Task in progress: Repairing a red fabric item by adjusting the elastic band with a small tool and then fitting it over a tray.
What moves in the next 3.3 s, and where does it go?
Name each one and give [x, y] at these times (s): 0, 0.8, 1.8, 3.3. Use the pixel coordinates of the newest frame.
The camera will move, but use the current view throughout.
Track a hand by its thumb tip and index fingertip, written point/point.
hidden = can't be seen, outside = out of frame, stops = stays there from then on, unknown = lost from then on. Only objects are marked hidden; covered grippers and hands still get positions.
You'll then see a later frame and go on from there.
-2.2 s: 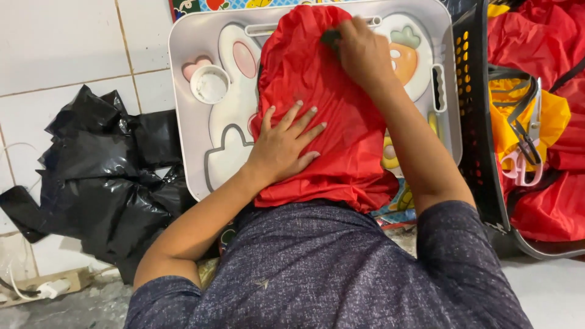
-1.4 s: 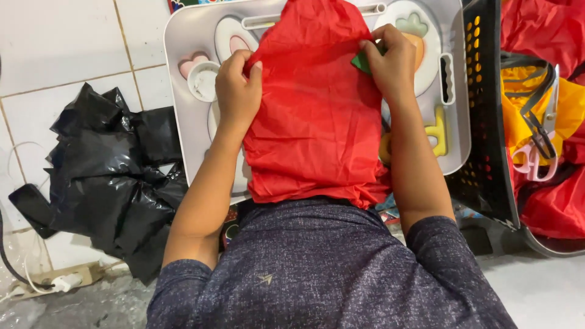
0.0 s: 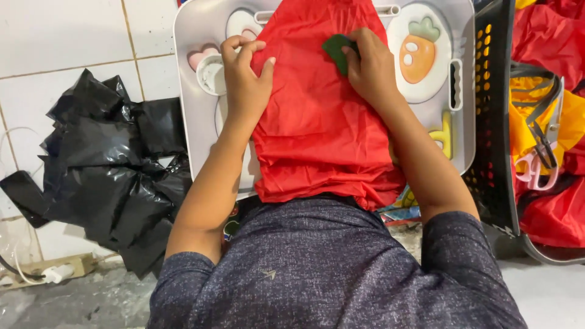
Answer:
red fabric cover with black elastic trim: [322, 108] [333, 108] [325, 106] [310, 86]
small flat green tool: [337, 51] hidden [386, 38] [389, 155]
left hand: [271, 63]/[266, 49] [329, 133]/[333, 92] [294, 82]/[298, 66] [294, 136]/[288, 109]
right hand: [346, 52]/[348, 40] [329, 31]/[327, 26] [396, 38]/[396, 30] [388, 151]/[384, 133]

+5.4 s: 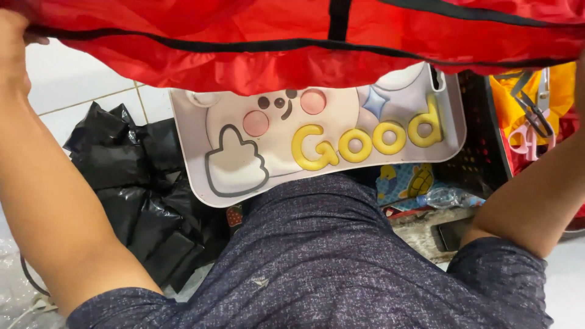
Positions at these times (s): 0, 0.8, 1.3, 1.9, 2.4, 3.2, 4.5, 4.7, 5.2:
red fabric cover with black elastic trim: [302, 41] [279, 61] [267, 69] [275, 75] [271, 71] [273, 62] [289, 68] stops
small flat green tool: hidden [505, 84] [457, 107] [437, 125] [422, 123] [379, 136] hidden hidden hidden
left hand: [26, 19]/[41, 12] [47, 90]/[57, 66] [88, 114]/[56, 63] [247, 103]/[250, 94] [251, 87]/[251, 87] [292, 112]/[293, 90] [297, 138]/[304, 122] [296, 137]/[306, 126] [293, 122]/[302, 124]
right hand: [575, 39]/[561, 30] [487, 86]/[494, 72] [444, 109]/[448, 95] [406, 126]/[426, 111] [400, 132]/[403, 123] [364, 144]/[365, 137] [333, 37]/[341, 29] unknown

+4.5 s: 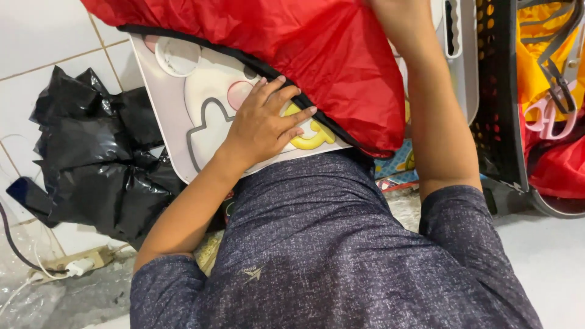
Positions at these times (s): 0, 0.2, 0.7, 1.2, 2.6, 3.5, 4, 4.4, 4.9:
red fabric cover with black elastic trim: [297, 46] [298, 50] [301, 51] [294, 48] [279, 42] [276, 30] [265, 31] [269, 31] [299, 38]
small flat green tool: hidden hidden hidden hidden [412, 121] [414, 56] [382, 57] [358, 51] [344, 64]
left hand: [305, 129]/[314, 110] [304, 127]/[315, 115] [303, 112]/[312, 114] [299, 95]/[307, 92] [301, 86]/[318, 83] [348, 135]/[361, 99] [349, 137]/[361, 99] [356, 154]/[367, 115] [362, 164]/[380, 134]

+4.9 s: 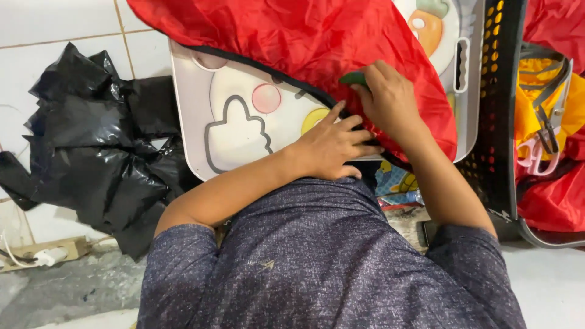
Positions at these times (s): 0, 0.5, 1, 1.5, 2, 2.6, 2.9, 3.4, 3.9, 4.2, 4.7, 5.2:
red fabric cover with black elastic trim: [315, 50] [331, 41] [331, 41] [310, 35] [305, 38] [326, 44] [330, 51] [329, 53] [342, 61] [346, 59] [350, 56] [352, 56]
small flat green tool: [354, 80] [366, 87] [371, 89] [353, 63] outside [333, 112] [344, 119] [348, 121] [349, 121] [345, 123] [334, 129] [337, 131]
left hand: [358, 174]/[378, 148] [299, 79]/[308, 76] [294, 67]/[300, 69] [300, 95]/[307, 96] [302, 92]/[312, 91] [272, 80]/[270, 61] [275, 76]/[273, 66] [266, 70]/[275, 63] [263, 49]/[264, 50] [251, 37]/[253, 39] [250, 38]/[254, 38] [265, 41]/[264, 37]
right hand: [359, 86]/[364, 79] [366, 94]/[370, 82] [370, 99]/[371, 85] [350, 67]/[352, 55] [335, 0]/outside [335, 112]/[339, 105] [341, 117]/[348, 111] [348, 120]/[349, 108] [347, 119]/[351, 109] [344, 119]/[351, 113] [335, 125]/[336, 119] [337, 127]/[340, 121]

